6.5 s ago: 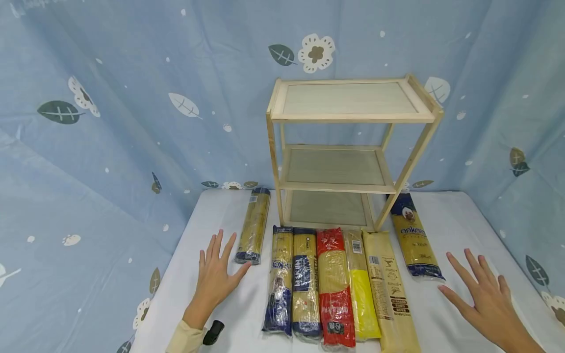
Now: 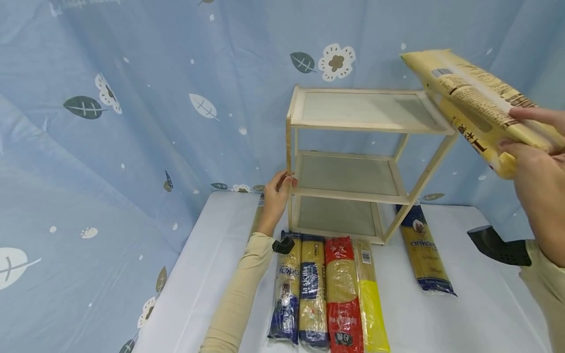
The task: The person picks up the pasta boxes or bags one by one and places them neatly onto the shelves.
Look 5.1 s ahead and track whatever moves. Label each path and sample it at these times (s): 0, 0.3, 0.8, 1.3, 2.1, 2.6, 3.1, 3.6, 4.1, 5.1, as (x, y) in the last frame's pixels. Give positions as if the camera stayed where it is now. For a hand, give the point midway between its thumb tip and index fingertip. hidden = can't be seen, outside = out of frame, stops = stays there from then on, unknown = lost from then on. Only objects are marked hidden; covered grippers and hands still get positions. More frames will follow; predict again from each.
cream pasta bag with brown print: (477, 106) (445, 100) (418, 106) (410, 104) (412, 105) (417, 107) (423, 114) stops
right hand: (513, 115) (486, 105) (449, 118) (418, 117) (415, 117) (422, 121) (444, 126) (465, 152) (456, 192) (435, 238)

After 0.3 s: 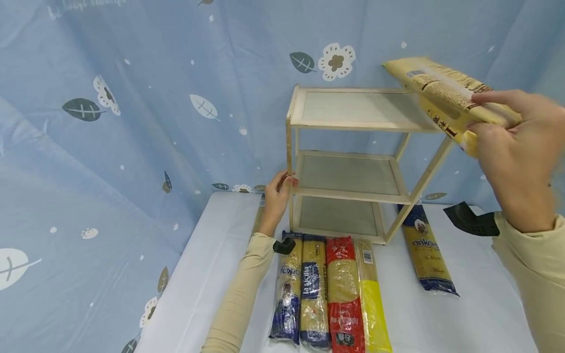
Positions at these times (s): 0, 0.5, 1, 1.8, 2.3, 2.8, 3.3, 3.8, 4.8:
cream pasta bag with brown print: (446, 99) (418, 105) (411, 103) (412, 104) (418, 106) (423, 113) stops
right hand: (486, 104) (449, 117) (418, 117) (415, 116) (422, 121) (444, 125) (465, 151) (457, 191) (436, 238)

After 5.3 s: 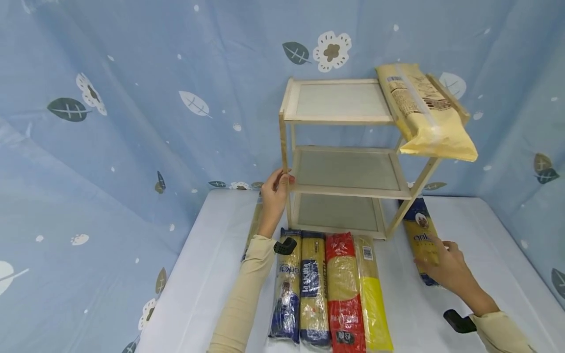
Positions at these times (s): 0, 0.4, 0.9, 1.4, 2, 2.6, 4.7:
blue and gold Ankara spaghetti bag: (425, 242) (425, 242) (423, 241) (426, 240) (442, 238) (467, 224) (532, 103)
right hand: (424, 252) (423, 260) (423, 258) (432, 254) (456, 254) (487, 241) outside

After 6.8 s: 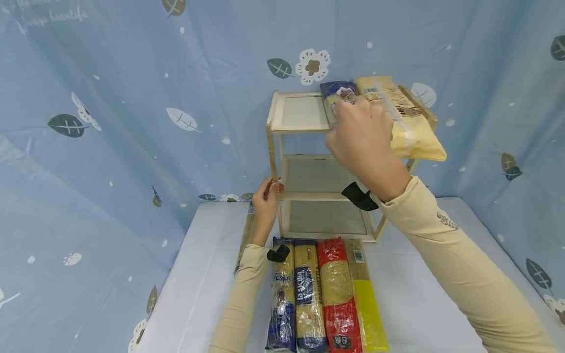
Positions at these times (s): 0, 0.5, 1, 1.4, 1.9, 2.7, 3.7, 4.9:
blue and gold Ankara spaghetti bag: (342, 102) (342, 104) (342, 97) (345, 104) (347, 109) (348, 115) stops
right hand: (351, 131) (339, 128) (337, 122) (332, 117) (326, 130) (335, 155) (362, 234) (364, 273)

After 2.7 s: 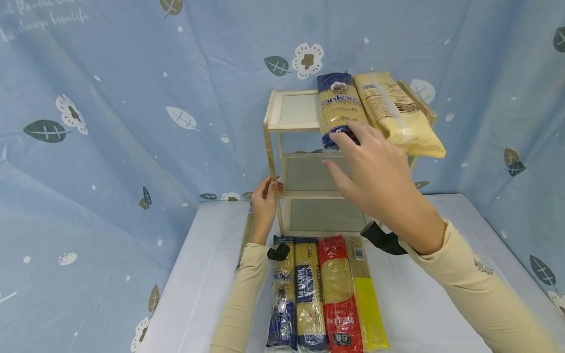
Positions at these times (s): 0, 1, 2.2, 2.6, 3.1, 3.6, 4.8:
right hand: (327, 149) (356, 229) (361, 270) (360, 280) (353, 289) (352, 293) (377, 295)

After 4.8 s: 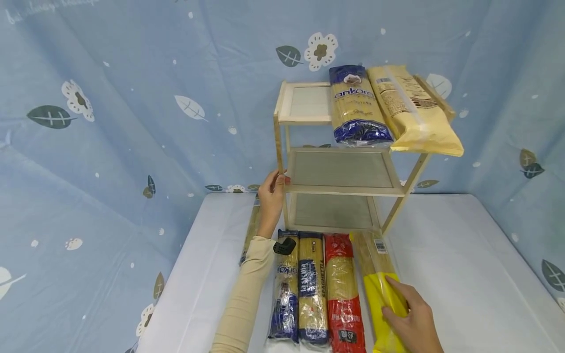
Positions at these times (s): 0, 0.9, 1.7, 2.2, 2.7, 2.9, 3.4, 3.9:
yellow and clear spaghetti bag: (380, 289) (372, 274) (348, 258) (331, 248) (318, 221) (312, 197) (310, 124) hidden
right hand: (384, 294) (376, 279) (357, 265) (341, 257) (327, 230) (324, 204) (314, 119) unknown

